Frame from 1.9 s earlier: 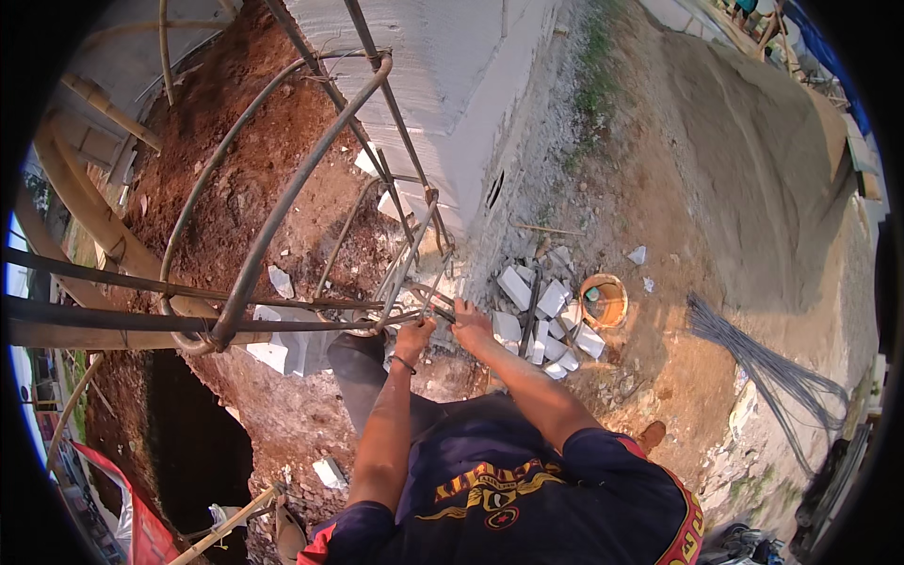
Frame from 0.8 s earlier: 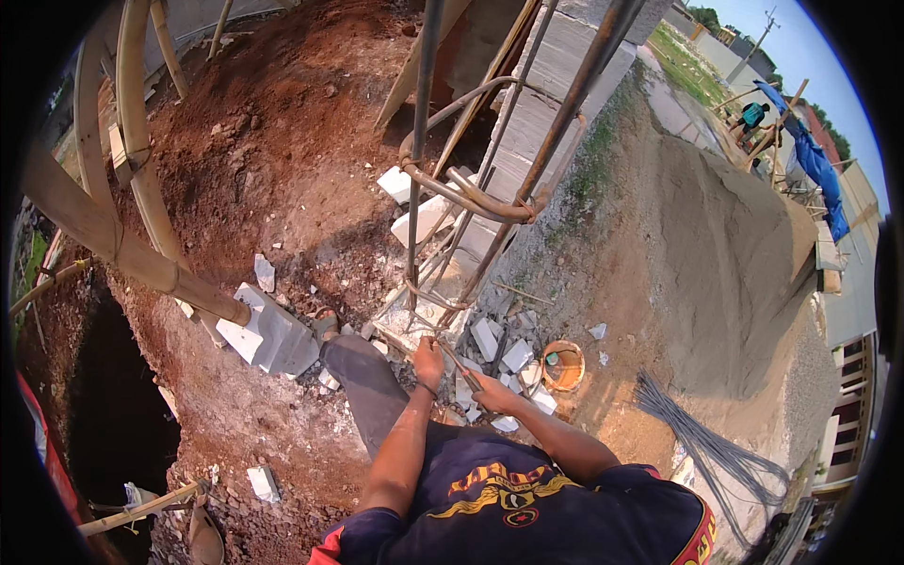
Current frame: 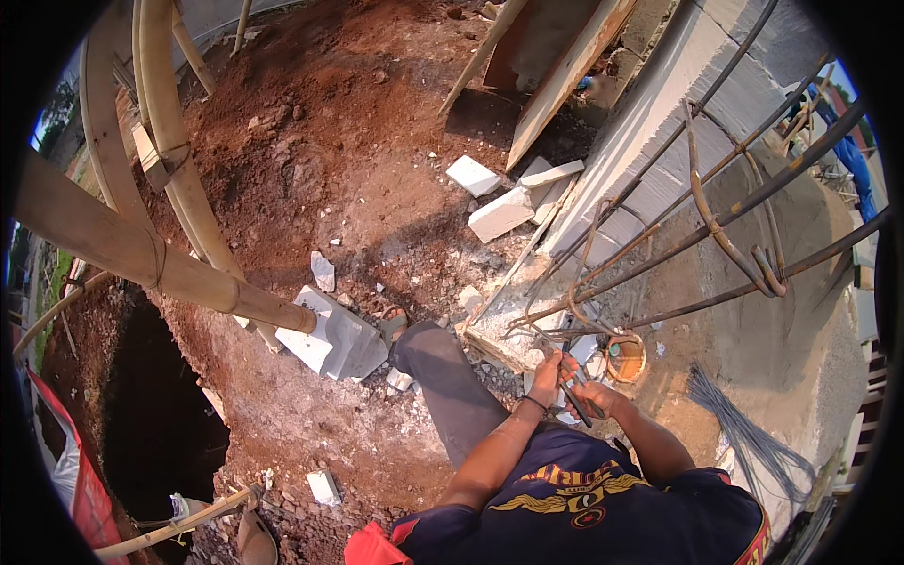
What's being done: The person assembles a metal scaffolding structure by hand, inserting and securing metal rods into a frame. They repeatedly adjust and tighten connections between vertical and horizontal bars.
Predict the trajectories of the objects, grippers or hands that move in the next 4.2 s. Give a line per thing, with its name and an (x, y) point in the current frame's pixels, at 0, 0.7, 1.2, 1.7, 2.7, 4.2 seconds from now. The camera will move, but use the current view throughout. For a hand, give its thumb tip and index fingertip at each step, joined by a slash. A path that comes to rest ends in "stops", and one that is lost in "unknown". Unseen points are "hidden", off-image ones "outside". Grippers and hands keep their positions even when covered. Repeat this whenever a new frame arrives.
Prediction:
left hand: (558, 351)/(563, 358) (558, 353)/(562, 360) (557, 350)/(562, 358) (559, 348)/(565, 357) (553, 276)/(550, 297) (535, 280)/(527, 293)
right hand: (575, 387)/(568, 397) (585, 382)/(576, 397) (575, 393)/(583, 387) (580, 394)/(589, 383) (576, 397)/(573, 406) (569, 374)/(563, 392)

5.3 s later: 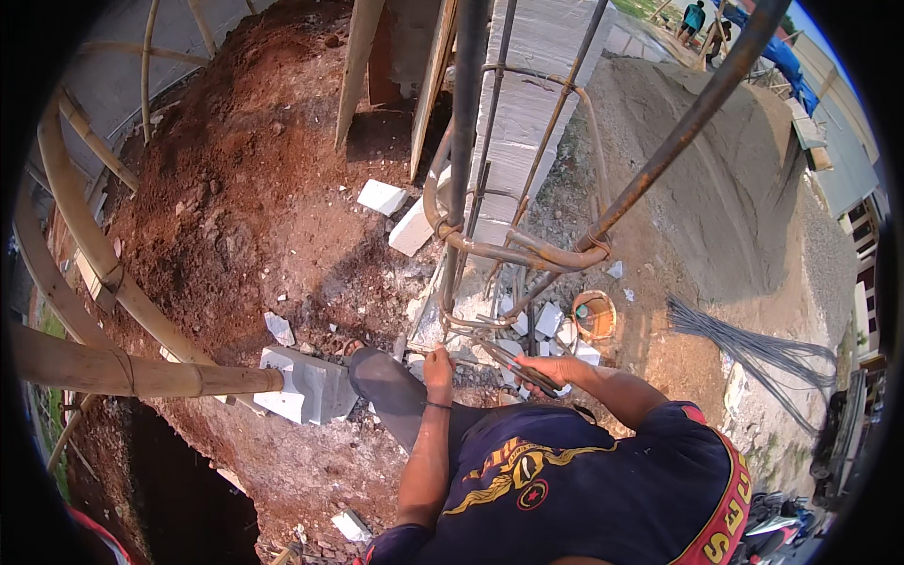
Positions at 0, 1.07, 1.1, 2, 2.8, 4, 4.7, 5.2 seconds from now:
steel pincers: (520, 367) (493, 386) (492, 390) (495, 377) (570, 350) (570, 350) hidden hidden
dark metal pipe: hidden (542, 335) (542, 335) (542, 335) (537, 331) (558, 343) (368, 485) (317, 399)
left hand: (441, 344)/(451, 357) (498, 366)/(498, 371) (497, 367)/(496, 372) (458, 373)/(446, 370) (450, 355)/(439, 369) (546, 410)/(522, 408) (360, 539)/(330, 509) (259, 398)/(270, 400)
right hand: (518, 356)/(520, 384) (518, 379)/(511, 396) (517, 382)/(511, 398) (534, 391)/(520, 386) (529, 364)/(535, 367) (589, 376)/(554, 367) (431, 377)/(430, 394) (412, 353)/(404, 361)

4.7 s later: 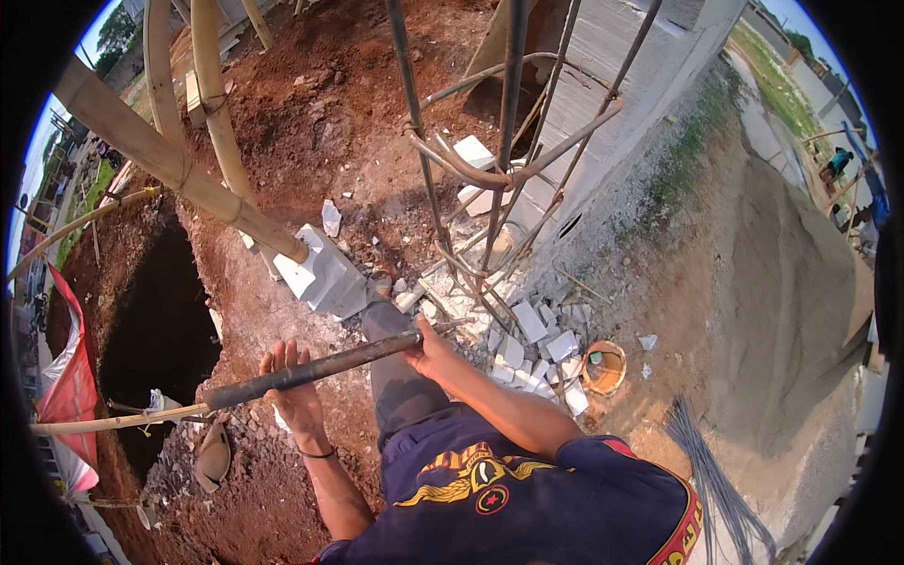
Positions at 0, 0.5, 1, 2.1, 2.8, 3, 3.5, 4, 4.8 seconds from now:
dark metal pipe: (314, 370) (323, 281) (367, 229) (372, 221) (371, 232) (354, 246) (349, 237) (368, 229) (367, 215)
left hand: (269, 391)/(267, 358) (276, 250)/(284, 256) (327, 176)/(329, 185) (339, 166)/(335, 174) (340, 176)/(337, 183) (302, 187)/(311, 194) (293, 183)/(301, 193) (321, 174)/(324, 181) (323, 152)/(326, 162)
right hand: (421, 314)/(411, 329) (419, 288)/(409, 290) (432, 268)/(421, 269) (364, 230)/(377, 225) (367, 235)/(378, 219) (348, 249)/(366, 232) (357, 242)/(371, 225) (375, 234)/(387, 230) (368, 219)/(376, 209)

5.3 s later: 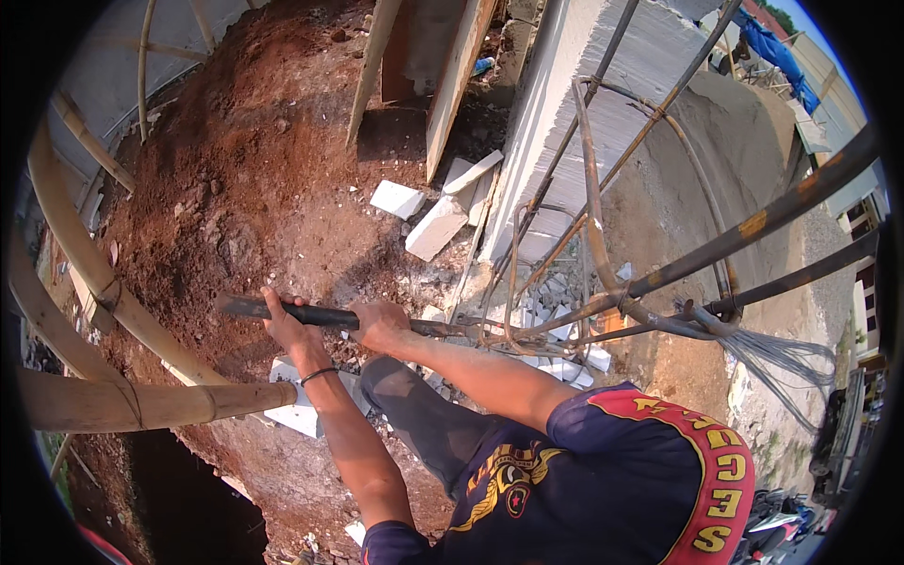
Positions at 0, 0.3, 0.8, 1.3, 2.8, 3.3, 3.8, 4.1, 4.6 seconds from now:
dark metal pipe: (328, 316) (328, 327) (286, 449) (514, 403) (522, 323) stops
thin piece of tie wire: hidden hidden hidden hidden hidden (587, 349) (587, 369) (597, 375) (620, 389)
left hand: (267, 288)/(273, 296) (256, 308)/(267, 312) (246, 505)/(237, 457) (512, 473)/(492, 405) (500, 486)/(492, 488) (487, 497)/(476, 494) (576, 364)/(573, 380) (563, 340)/(562, 357) (622, 339)/(624, 349)
right hand: (355, 328)/(353, 317) (353, 334)/(350, 325) (357, 457)/(358, 438) (543, 431)/(544, 415) (572, 383)/(575, 384) (590, 358)/(592, 358) (604, 365)/(599, 365) (625, 402)/(620, 401) (622, 414)/(621, 408)

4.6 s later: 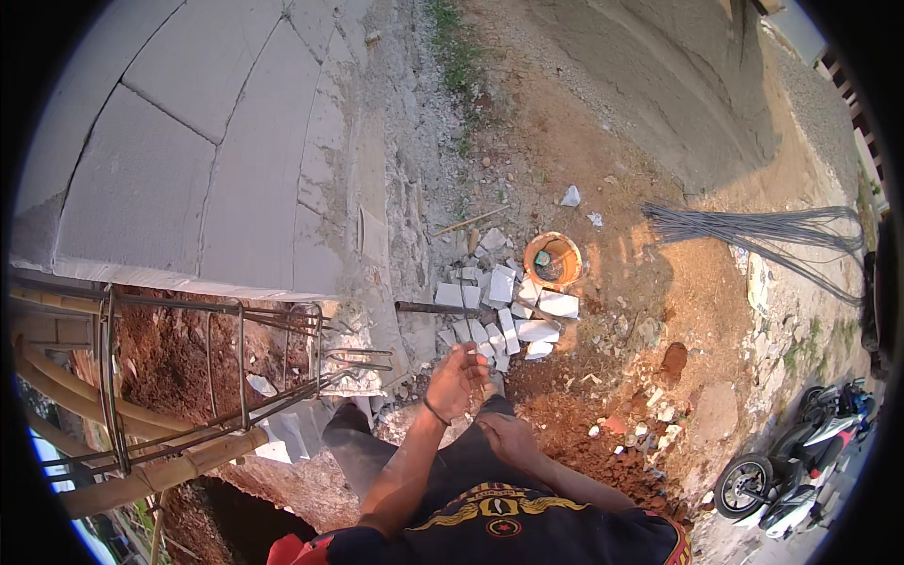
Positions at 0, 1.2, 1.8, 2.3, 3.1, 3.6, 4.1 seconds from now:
thin piece of tie wire: (473, 400) (418, 389) (385, 423) (359, 429) (356, 442) (359, 415) (332, 380)
left hand: (457, 344)/(473, 350) (371, 429)/(390, 431) (371, 425)/(373, 406) (326, 433)/(334, 422) (311, 435)/(319, 431) (337, 399)/(345, 399) (320, 374)/(323, 360)
right hand: (487, 425)/(487, 418) (470, 334)/(465, 335) (393, 430)/(391, 431) (380, 433)/(388, 437) (383, 441)/(385, 448) (370, 426)/(365, 430) (351, 387)/(354, 388)

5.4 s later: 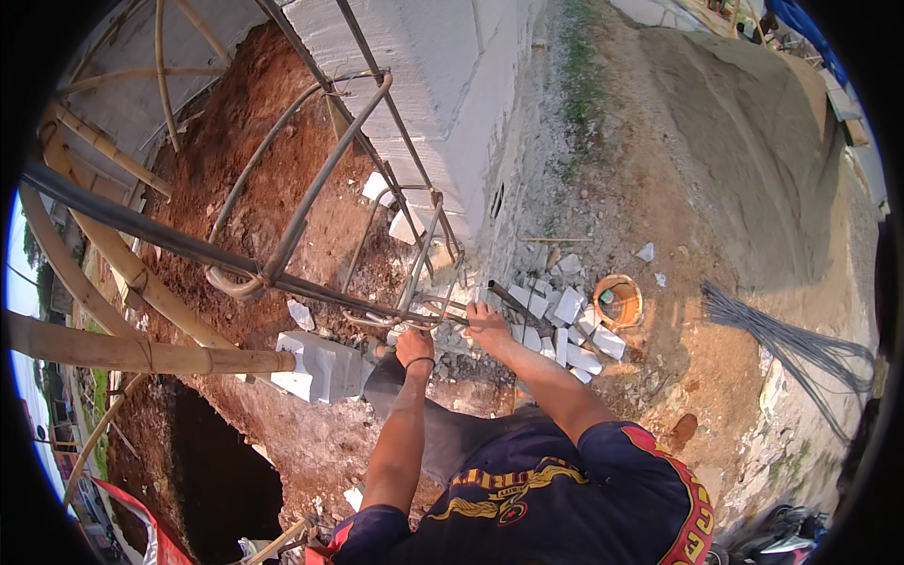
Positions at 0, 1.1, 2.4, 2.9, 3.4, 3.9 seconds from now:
steel pincers: hidden (446, 340) (455, 352) (452, 343) (470, 366) (467, 365)
left hand: (426, 325)/(418, 334) (432, 346)/(431, 351) (405, 339)/(377, 319) (390, 332)/(381, 322) (453, 333)/(459, 336) (444, 332)/(452, 343)
right hand: (468, 328)/(474, 308) (465, 364)/(465, 362) (474, 369)/(484, 364) (477, 358)/(481, 353) (483, 356)/(479, 368) (481, 360)/(474, 380)

